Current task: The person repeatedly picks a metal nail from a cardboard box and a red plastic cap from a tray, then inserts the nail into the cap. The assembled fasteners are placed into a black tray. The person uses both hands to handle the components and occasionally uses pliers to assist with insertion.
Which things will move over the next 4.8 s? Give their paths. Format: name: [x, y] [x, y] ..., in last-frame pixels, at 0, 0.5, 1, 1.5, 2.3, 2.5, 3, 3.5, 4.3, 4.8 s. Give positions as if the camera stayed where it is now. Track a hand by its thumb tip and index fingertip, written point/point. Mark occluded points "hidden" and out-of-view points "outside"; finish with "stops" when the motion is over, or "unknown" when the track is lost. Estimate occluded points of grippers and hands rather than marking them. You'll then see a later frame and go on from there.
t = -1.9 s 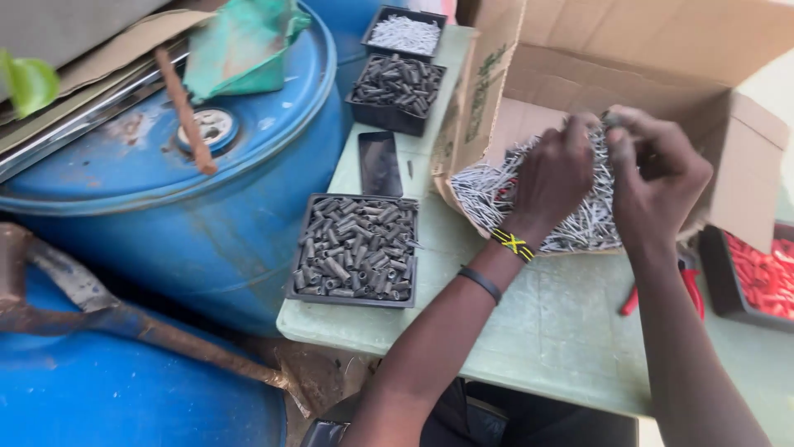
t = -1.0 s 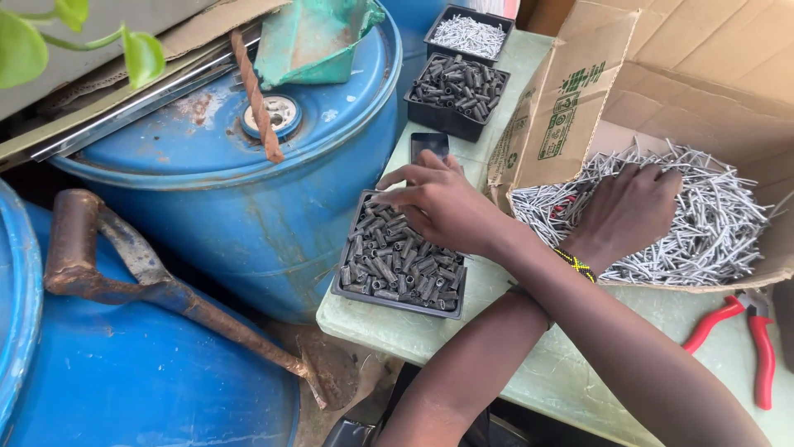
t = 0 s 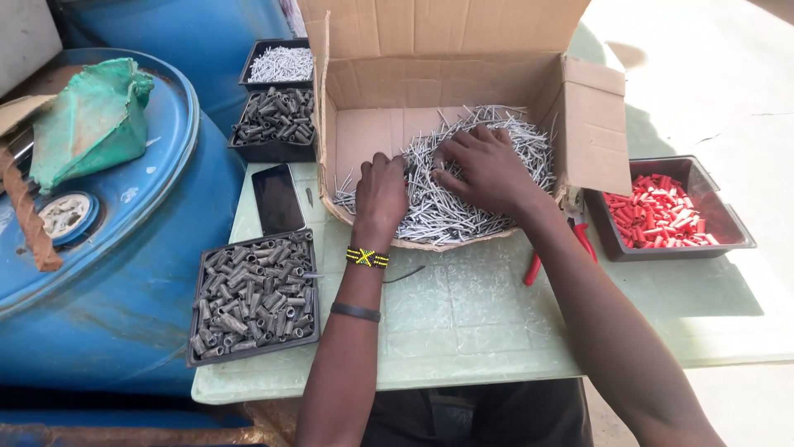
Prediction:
left hand: [398, 189]/[403, 172] [398, 193]/[403, 169] [388, 160]/[383, 158] [393, 148]/[395, 138] [404, 189]/[394, 192] [404, 194]/[398, 181] [401, 193]/[402, 180] [389, 163]/[383, 145] [409, 193]/[407, 180] [403, 190]/[408, 181]
right hand: [432, 174]/[443, 163] [434, 180]/[434, 181] [427, 195]/[431, 177] [434, 171]/[432, 152] [438, 177]/[432, 164] [435, 180]/[433, 167] [435, 183]/[431, 171] [434, 184]/[430, 174] stops

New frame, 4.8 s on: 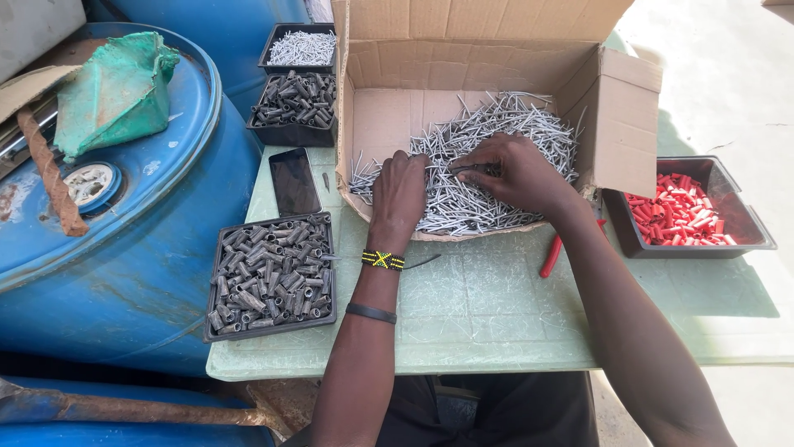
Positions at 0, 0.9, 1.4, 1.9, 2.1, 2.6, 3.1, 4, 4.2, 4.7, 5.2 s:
left hand: [419, 179]/[425, 171] [420, 139]/[427, 138] [435, 152]/[438, 165] [428, 166]/[430, 181] [425, 169]/[432, 179] [423, 173]/[431, 182] [402, 186]/[398, 158] [381, 200]/[364, 176] [404, 186]/[387, 159] [436, 168]/[431, 174] [440, 174]/[423, 167]
right hand: [454, 178]/[451, 167] [472, 134]/[470, 120] [469, 153]/[464, 147] [456, 193]/[454, 201] [448, 218]/[439, 208] [646, 150]/[647, 147] [450, 202]/[417, 181] [247, 264]/[214, 272] [268, 256]/[238, 270] [421, 168]/[422, 156] [318, 267]/[310, 271]

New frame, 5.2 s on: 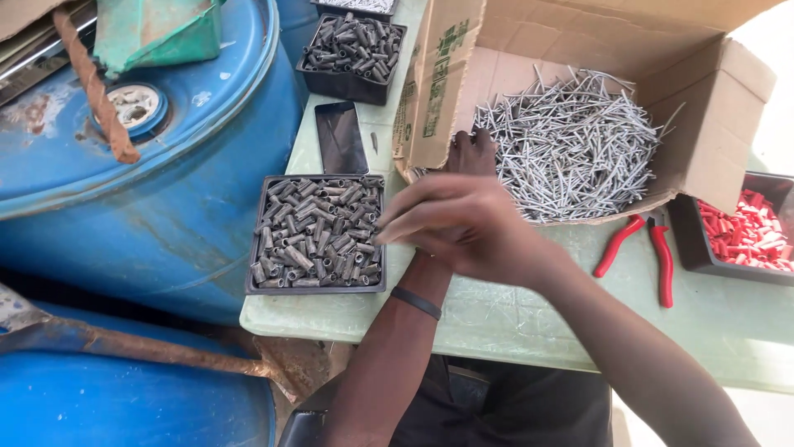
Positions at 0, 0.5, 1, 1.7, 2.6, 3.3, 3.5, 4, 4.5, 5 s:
short dark grey tube: hidden hidden hidden hidden hidden hidden [504, 146] [505, 130] [494, 114] [497, 122]
left hand: [500, 152]/[482, 142] [495, 148]/[482, 150] [484, 148]/[486, 140] [462, 164]/[462, 130] [458, 165]/[478, 158] [477, 170]/[491, 156] [504, 163]/[500, 141] [485, 148]/[495, 133] [491, 123]/[489, 118] [505, 126]/[495, 125]
right hand: [395, 235]/[389, 238] [296, 216]/[287, 218] [468, 213]/[464, 225] [498, 218]/[484, 166] [512, 158]/[506, 150] [526, 134]/[527, 121] [525, 132]/[532, 121] [528, 132]/[507, 111] [497, 155]/[501, 113] [506, 141]/[510, 119]

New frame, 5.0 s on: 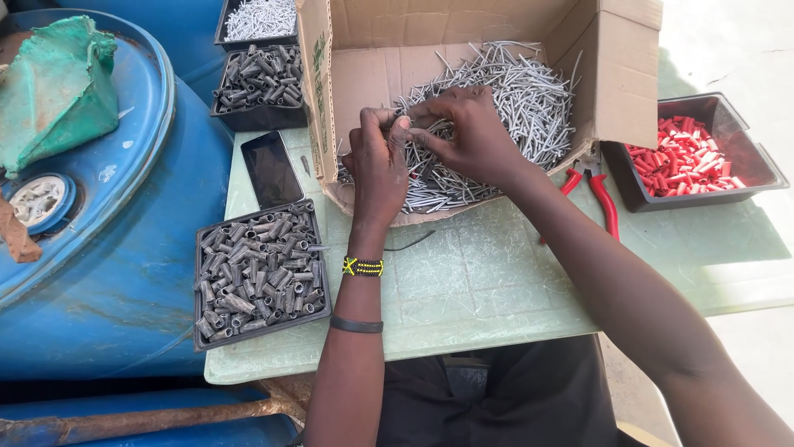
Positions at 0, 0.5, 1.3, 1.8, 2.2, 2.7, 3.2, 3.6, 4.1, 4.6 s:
short dark grey tube: [395, 120] [355, 209] [286, 296] hidden hidden hidden hidden hidden hidden hidden
left hand: [402, 123]/[396, 123] [430, 147]/[427, 148] [422, 170]/[422, 152] [378, 160]/[366, 120] [380, 159]/[401, 158] [396, 174]/[411, 156] [388, 167]/[402, 174] [395, 176]/[408, 156] stops
right hand: [409, 136]/[406, 114] [375, 217]/[360, 201] [290, 299]/[292, 293] [410, 176]/[414, 155] [426, 145]/[437, 132] [421, 176]/[420, 171] [428, 172]/[426, 164] [430, 171]/[424, 162] [437, 173]/[425, 166] [425, 180]/[422, 168]

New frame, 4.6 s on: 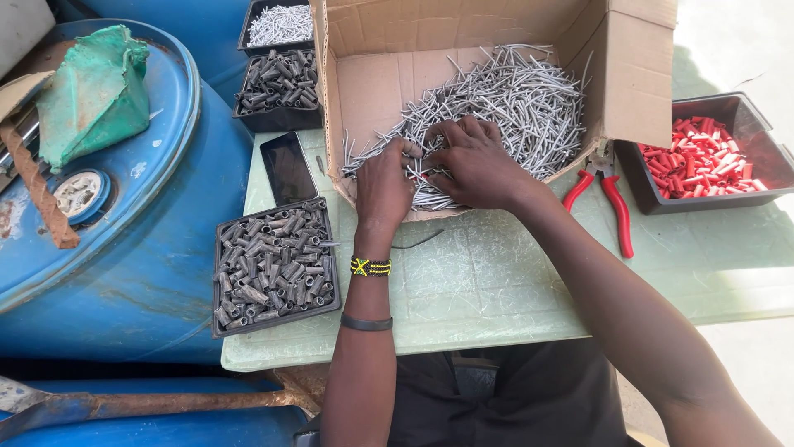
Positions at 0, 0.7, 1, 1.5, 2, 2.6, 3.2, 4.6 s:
small red plastic cap: [424, 178] hidden hidden hidden [415, 170] [417, 140] [423, 140] [746, 68]
left hand: [401, 181]/[417, 158] [404, 190]/[415, 154] [405, 189]/[420, 150] [414, 182]/[432, 145] [413, 158]/[414, 130] [412, 131]/[406, 112] [421, 138]/[424, 129] [415, 147]/[418, 141]
right hand: [433, 182]/[431, 171] [428, 186]/[426, 170] [423, 174]/[418, 159] [430, 132]/[430, 121] [433, 120]/[435, 112] [430, 144]/[424, 130] [433, 147]/[424, 137] [775, 56]/[756, 52]

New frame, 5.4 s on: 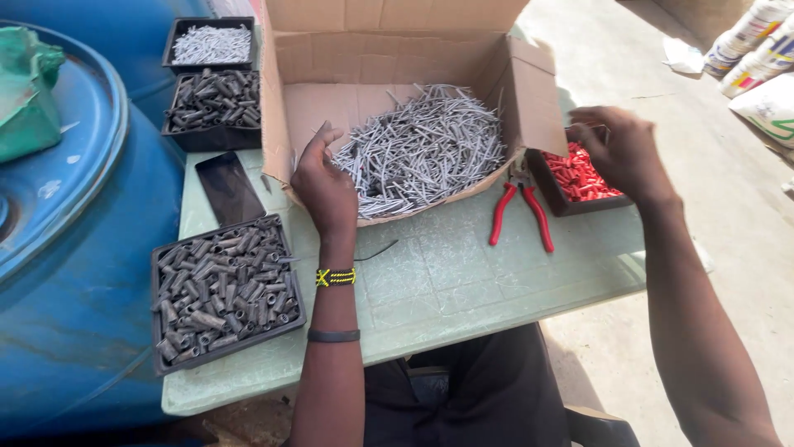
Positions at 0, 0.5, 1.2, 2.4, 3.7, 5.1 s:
small red plastic cap: hidden hidden [364, 183] hidden [353, 170] [340, 165]
left hand: [324, 166]/[341, 131] [309, 159]/[324, 124] [312, 181]/[327, 142] [346, 188]/[367, 185] [351, 173]/[353, 167] [340, 172]/[345, 163]
right hand: [570, 132]/[571, 122] [351, 204]/[341, 198] [402, 133]/[380, 117] [379, 154]/[357, 138] [374, 184]/[371, 177] [367, 191]/[378, 191]

